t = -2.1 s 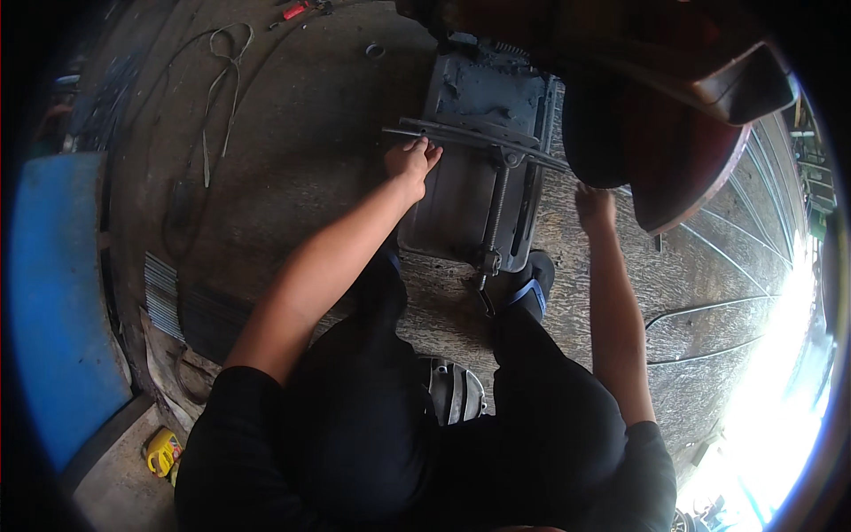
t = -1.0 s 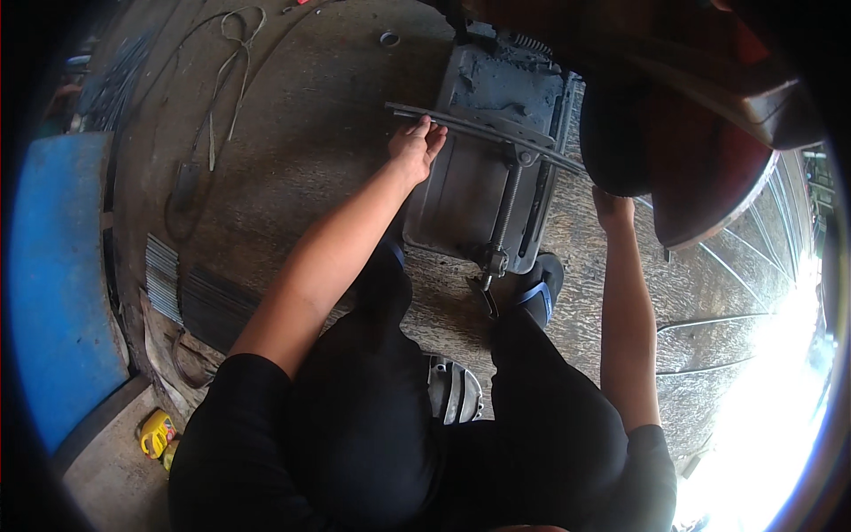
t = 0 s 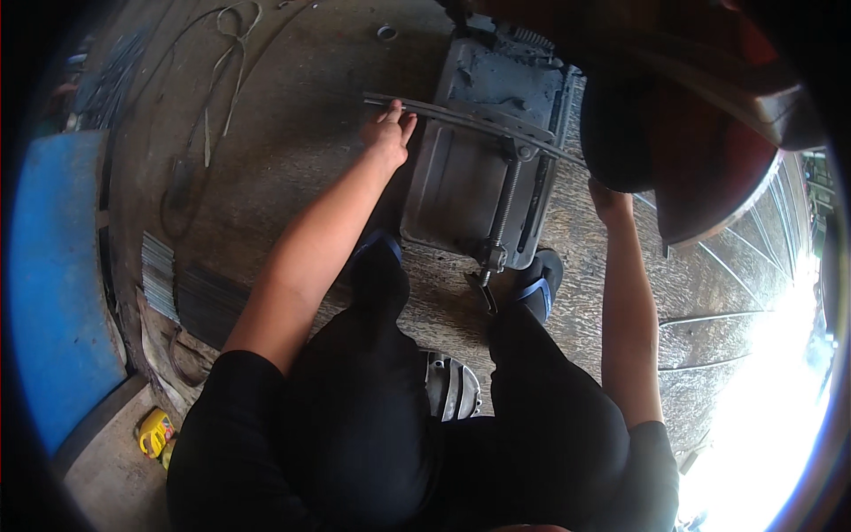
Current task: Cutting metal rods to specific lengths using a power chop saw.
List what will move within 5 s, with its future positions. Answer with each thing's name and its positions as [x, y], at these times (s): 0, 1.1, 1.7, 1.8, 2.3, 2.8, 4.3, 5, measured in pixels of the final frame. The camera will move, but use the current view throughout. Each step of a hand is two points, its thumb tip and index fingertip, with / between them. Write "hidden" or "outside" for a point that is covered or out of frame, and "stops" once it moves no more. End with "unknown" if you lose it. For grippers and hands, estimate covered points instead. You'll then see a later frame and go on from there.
left hand: [397, 101]/[398, 106] [382, 98]/[380, 103] stops
right hand: [613, 169]/[606, 163] [590, 167]/[592, 157] [586, 171]/[592, 157] [585, 171]/[592, 158] [588, 172]/[593, 156] [589, 173]/[594, 158] [579, 174]/[590, 156] [579, 177]/[585, 161]

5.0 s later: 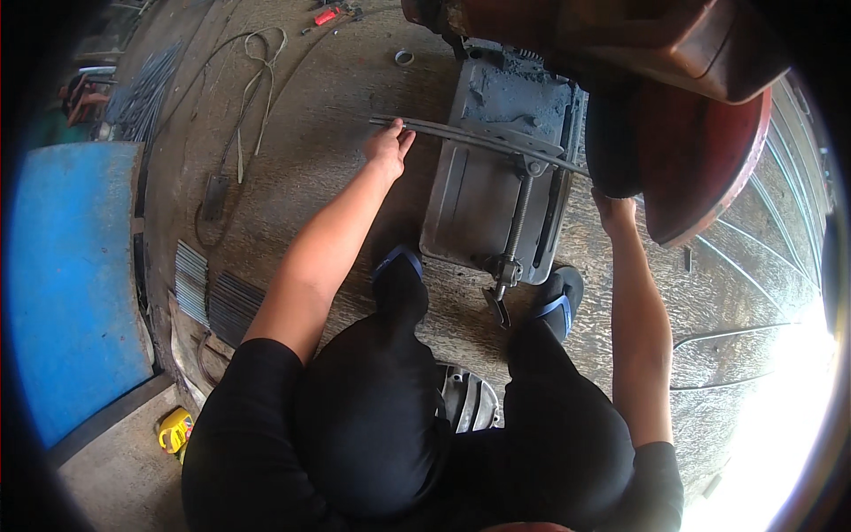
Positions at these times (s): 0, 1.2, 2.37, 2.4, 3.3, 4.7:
long thin steel rods: [565, 165] [569, 166] [570, 166] [570, 166] [568, 166] [708, 234]
red chop saw head: [652, 77] [652, 77] [652, 77] [652, 77] [652, 77] [581, 171]
right hand: [596, 191]/[602, 175] [608, 172]/[613, 167] [605, 187]/[611, 175] [608, 186]/[612, 175] [653, 166]/[655, 165] [639, 236]/[670, 200]

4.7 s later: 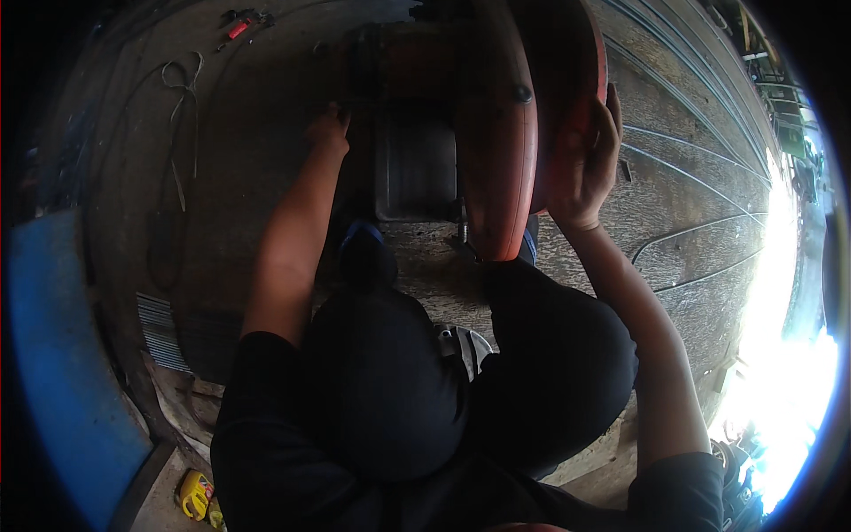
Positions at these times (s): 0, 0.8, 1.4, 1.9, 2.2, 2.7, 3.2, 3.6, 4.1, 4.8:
long thin steel rods: [638, 136] [626, 133] [617, 132] [604, 142] stops
short steel rod: hidden hidden hidden [324, 143] [300, 194] stops
red chop saw head: [512, 100] [504, 108] [504, 106] [498, 98] [491, 90] stops
metal vise screw handle: [465, 250] [465, 250] [465, 250] [465, 250] [465, 250] [463, 239] [461, 240] [457, 232] stops
left hand: [321, 110]/[330, 102] [319, 102]/[337, 107] [323, 106]/[325, 109] [258, 182]/[267, 182] [328, 170]/[317, 172] [457, 225]/[463, 234] [451, 239]/[453, 235] [451, 236]/[462, 238] [438, 227]/[457, 230] [437, 221]/[443, 218]
right hand: [577, 135]/[595, 99] [563, 154]/[585, 115] [561, 156]/[583, 117] [554, 153]/[580, 109] [544, 159]/[580, 96] [530, 156]/[541, 105] [536, 149]/[570, 90] [539, 149]/[573, 90] [534, 149]/[579, 92] [537, 150]/[581, 90]

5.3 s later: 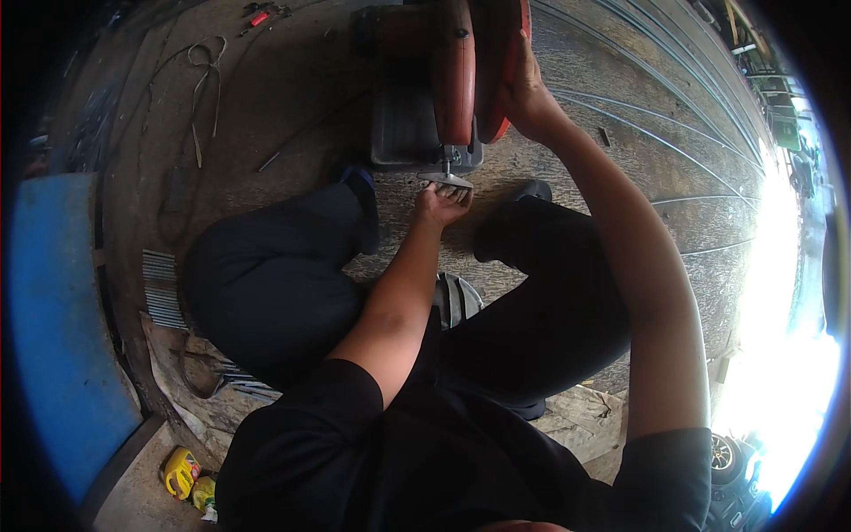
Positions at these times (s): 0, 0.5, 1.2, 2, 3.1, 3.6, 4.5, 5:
red chop saw head: [459, 40] [459, 40] [457, 41] [454, 42] hidden [452, 43] [504, 9] outside
left hand: [430, 185]/[448, 188] [441, 173]/[454, 177] [433, 184]/[450, 189] [430, 179]/[438, 178] [443, 178]/[451, 181] [444, 172]/[449, 176] [421, 164]/[430, 171] [413, 172]/[420, 172]

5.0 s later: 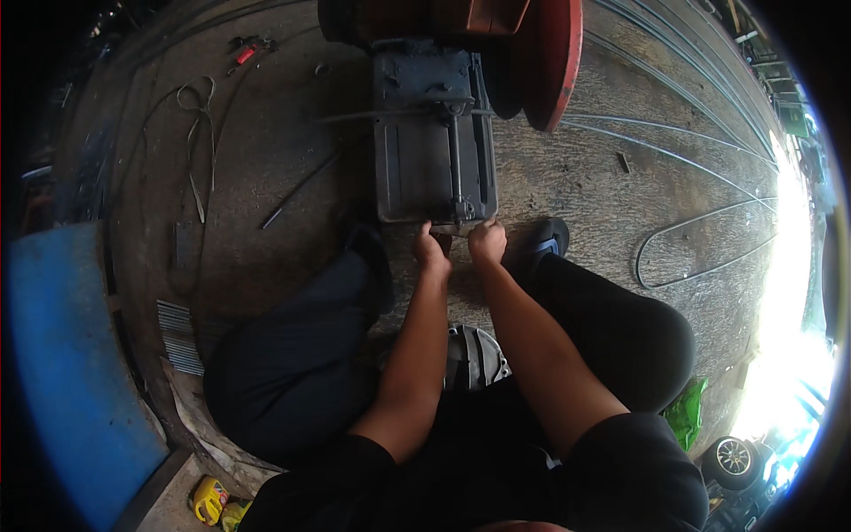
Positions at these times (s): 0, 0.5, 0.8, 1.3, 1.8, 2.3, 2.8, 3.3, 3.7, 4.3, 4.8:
red chop saw head: [505, 29] [505, 29] [505, 29] [505, 29] [505, 29] [505, 29] [476, 1] [487, 0] [485, 30] [468, 49] [470, 66]
metal vise screw handle: [456, 230] [450, 230] [459, 231] [450, 232] [451, 233] [453, 227] [449, 228] [466, 244] stops
left hand: [425, 219]/[431, 217] [421, 217]/[434, 220] [443, 231]/[452, 235] [446, 228]/[459, 234] [441, 228]/[453, 232] [401, 98]/[396, 111] outside outside outside [499, 71]/[490, 75] [496, 104]/[486, 113]
right hand: [493, 214]/[489, 224] [484, 220]/[480, 234] [474, 230]/[486, 226] [468, 241]/[474, 236] [464, 240]/[470, 237] [469, 215]/[442, 211] [461, 210]/[442, 214] [539, 187]/[531, 188] outside [523, 16]/outside [523, 45]/[555, 16]

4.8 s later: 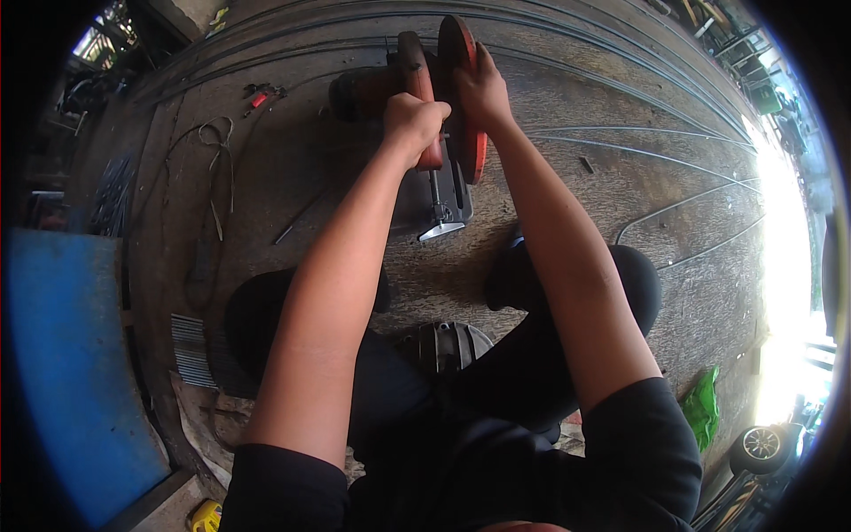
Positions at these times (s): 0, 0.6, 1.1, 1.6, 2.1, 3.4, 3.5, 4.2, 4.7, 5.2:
left hand: [443, 112]/[439, 120] [444, 128]/[437, 140] [442, 142]/[427, 146] [444, 153]/[427, 148] [450, 153]/[432, 146] [449, 160]/[431, 147] stops
right hand: [459, 70]/[483, 44] [460, 85]/[483, 60] [461, 97]/[484, 72] [462, 103]/[484, 78] [463, 103]/[487, 80] [466, 109]/[487, 86] stops

